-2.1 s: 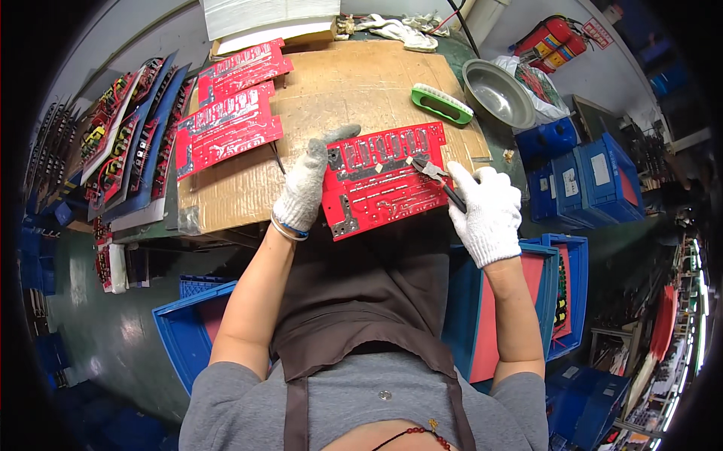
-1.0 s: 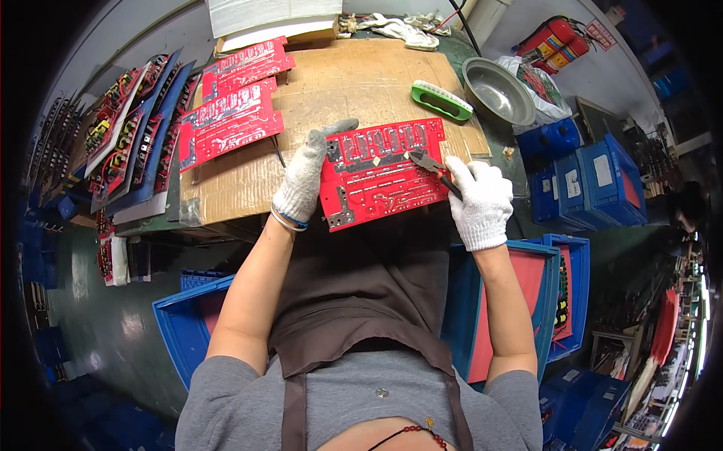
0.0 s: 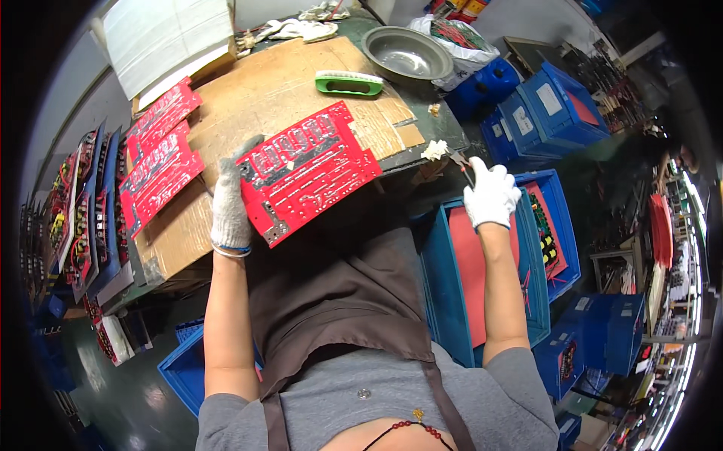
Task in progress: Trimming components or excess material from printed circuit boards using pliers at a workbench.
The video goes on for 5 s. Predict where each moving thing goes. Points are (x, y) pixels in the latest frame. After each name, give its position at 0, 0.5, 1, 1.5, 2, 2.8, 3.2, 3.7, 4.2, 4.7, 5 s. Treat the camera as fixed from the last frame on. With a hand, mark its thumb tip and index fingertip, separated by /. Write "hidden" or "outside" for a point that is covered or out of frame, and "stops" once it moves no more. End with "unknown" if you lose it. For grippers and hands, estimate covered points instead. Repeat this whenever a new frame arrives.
cutting pliers with black and red handles: (463, 167) (352, 164) (337, 155) (339, 154) (338, 156) (431, 156) (460, 165) (463, 142) (348, 172) (338, 165) (338, 166)
left hand: (220, 158)/(255, 143) (229, 153)/(273, 140) (229, 152)/(275, 140) (228, 153)/(273, 140) (228, 153)/(273, 141) (223, 157)/(265, 142) (224, 157)/(262, 142) (224, 158)/(263, 142) (227, 152)/(273, 141) unknown
right hand: (469, 190)/(474, 163) (380, 181)/(354, 144) (367, 161)/(338, 138) (367, 162)/(339, 136) (364, 159)/(340, 139) (441, 172)/(434, 145) (473, 183)/(470, 160) (478, 157)/(472, 137) (380, 187)/(351, 149) (371, 183)/(346, 146) (371, 184)/(347, 147)

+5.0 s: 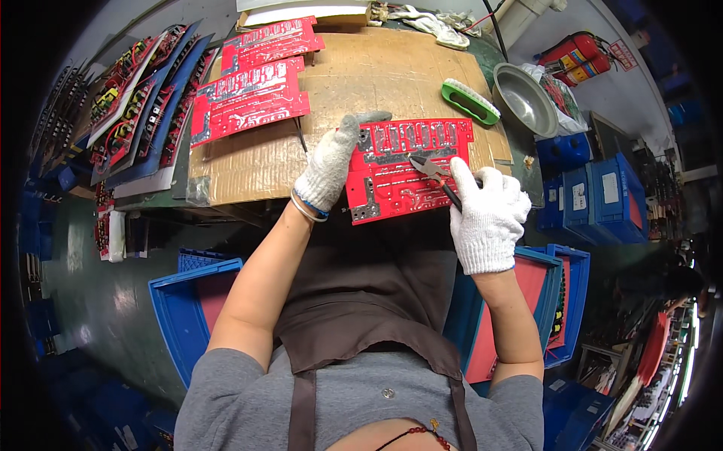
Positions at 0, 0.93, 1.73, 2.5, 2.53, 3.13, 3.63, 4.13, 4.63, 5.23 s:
cutting pliers with black and red handles: (436, 175) (439, 174) (442, 175) (436, 174) (436, 174) (473, 173) (527, 226) (512, 224) (468, 188) (461, 161)
left hand: (347, 113)/(384, 123) (348, 115)/(382, 121) (349, 115)/(384, 121) (343, 113)/(381, 121) (343, 114)/(381, 121) (346, 114)/(381, 121) (335, 116)/(367, 120) (331, 116)/(365, 119) (341, 116)/(378, 121) (346, 116)/(379, 121)
right hand: (457, 204)/(455, 162) (456, 201)/(454, 163) (457, 202)/(455, 168) (457, 199)/(453, 159) (457, 199)/(453, 159) (481, 201)/(483, 174) (528, 250)/(538, 230) (506, 253)/(524, 226) (476, 220)/(485, 180) (464, 195)/(466, 156)

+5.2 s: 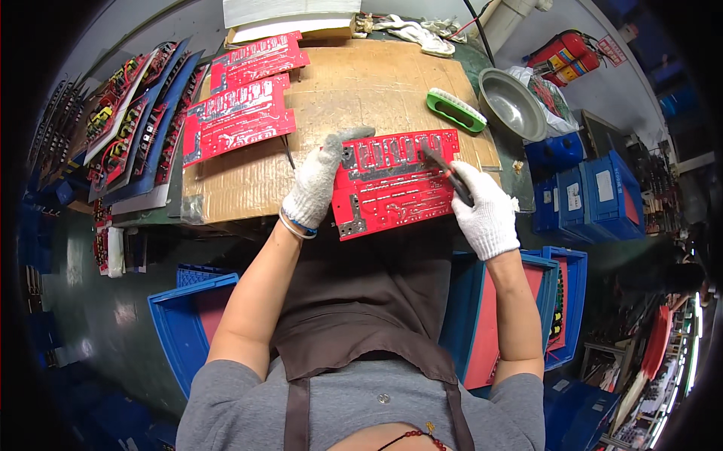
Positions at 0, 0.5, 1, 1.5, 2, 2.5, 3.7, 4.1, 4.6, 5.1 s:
cutting pliers with black and red handles: (446, 170) (431, 173) (434, 162) (462, 186) (395, 187) (398, 188) (467, 236) (441, 244) (442, 214) (438, 208)
left hand: (329, 133)/(363, 135) (330, 133)/(366, 136) (328, 134)/(367, 137) (320, 131)/(367, 136) (322, 132)/(367, 134) (326, 134)/(369, 135) (313, 127)/(355, 135) (317, 128)/(358, 135) (318, 128)/(358, 136) (324, 125)/(367, 135)
right hand: (451, 204)/(451, 166) (454, 199)/(446, 158) (461, 174)/(448, 149) (458, 211)/(471, 176) (413, 216)/(410, 171) (418, 220)/(418, 177) (466, 267)/(481, 229) (445, 273)/(457, 234) (473, 232)/(453, 204) (467, 214)/(446, 195)

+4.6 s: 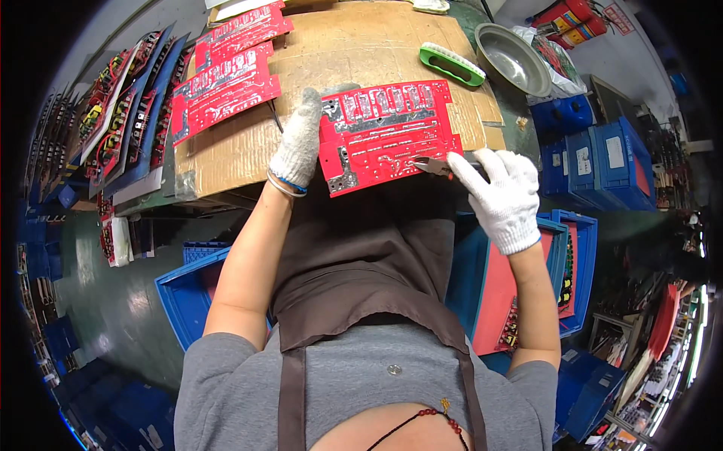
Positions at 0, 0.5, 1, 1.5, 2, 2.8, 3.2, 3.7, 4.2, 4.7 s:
red circuit board: (387, 135) (389, 133) (391, 131) (389, 132) (389, 135) (387, 80) (357, 15) (349, 15) stops
cutting pliers with black and red handles: (442, 169) (437, 163) (446, 169) (466, 153) (396, 222) (508, 213) (531, 328) (526, 316) (548, 325) (572, 265)
red circuit board with wires and yellow components: (509, 325) (509, 325) (509, 325) (509, 325) (509, 325) (509, 325) (509, 325) (509, 312) (521, 332) (537, 233)
left hand: (305, 89)/(349, 93) (310, 85)/(358, 92) (312, 86)/(355, 92) (307, 89)/(351, 92) (305, 92)/(347, 93) (302, 19)/(335, 29) outside outside (357, 29)/(367, 20) (524, 197)/(526, 195)
right hand: (476, 189)/(452, 158) (469, 169)/(445, 150) (473, 182)/(454, 152) (486, 178)/(478, 142) (412, 238)/(413, 214) (492, 229)/(509, 217) (513, 326)/(513, 327) (515, 318)/(522, 321) (532, 325)/(546, 330) (532, 246)/(558, 246)

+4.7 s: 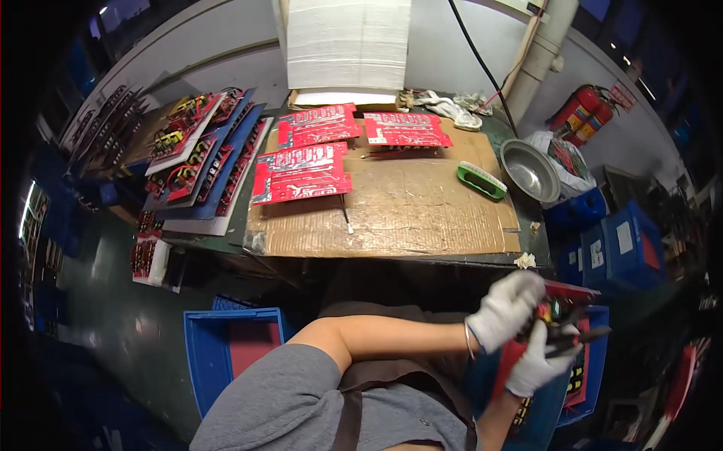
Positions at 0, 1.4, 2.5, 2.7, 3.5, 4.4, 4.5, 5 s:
cutting pliers with black and red handles: (574, 338) (522, 228) (503, 232) (501, 231) (507, 230) (489, 235) stops
red circuit board with wires and yellow components: (544, 318) (486, 233) (478, 233) (478, 231) (478, 232) (472, 237) (471, 237) (462, 242)
pink foam sheet: (511, 363) (509, 338) stops
left hand: (533, 287)/(535, 286) (492, 221)/(504, 190) (483, 222)/(494, 176) (483, 226)/(493, 176) (480, 225)/(490, 179) (471, 246)/(487, 182) (468, 247)/(485, 181) (458, 251)/(474, 165)
right hand: (539, 327)/(561, 326) (521, 250)/(520, 226) (508, 254)/(508, 231) (501, 257)/(494, 235) (507, 253)/(509, 222) (495, 266)/(482, 250) (493, 266)/(480, 250) (478, 272)/(462, 255)

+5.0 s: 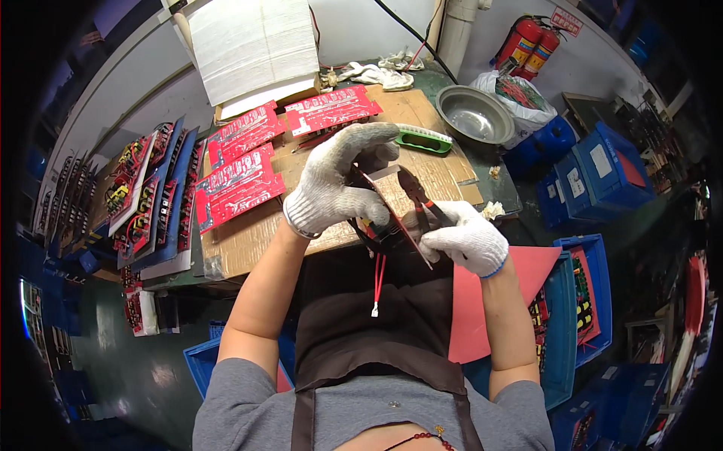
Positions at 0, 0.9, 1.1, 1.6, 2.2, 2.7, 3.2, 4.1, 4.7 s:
cutting pliers with black and red handles: (420, 200) (504, 233) (501, 231) (504, 225) (516, 224) (469, 238) (377, 260) (380, 270) (416, 254)
red circuit board with wires and yellow components: (390, 218) (363, 210) (361, 210) (358, 204) (323, 214) (313, 230) (349, 217) (360, 212) (356, 218)
left hand: (382, 231)/(384, 128) (326, 214)/(326, 123) (327, 213)/(325, 123) (332, 201)/(327, 116) (293, 211)/(263, 169) (277, 244)/(270, 213) (363, 279)/(315, 224) (380, 286)/(330, 230) (357, 268)/(313, 219)
right hand: (424, 242)/(404, 227) (513, 254)/(516, 237) (511, 254)/(512, 238) (515, 249)/(516, 227) (520, 245)/(521, 222) (467, 255)/(467, 227) (398, 287)/(391, 245) (397, 299)/(387, 266) (416, 279)/(405, 261)

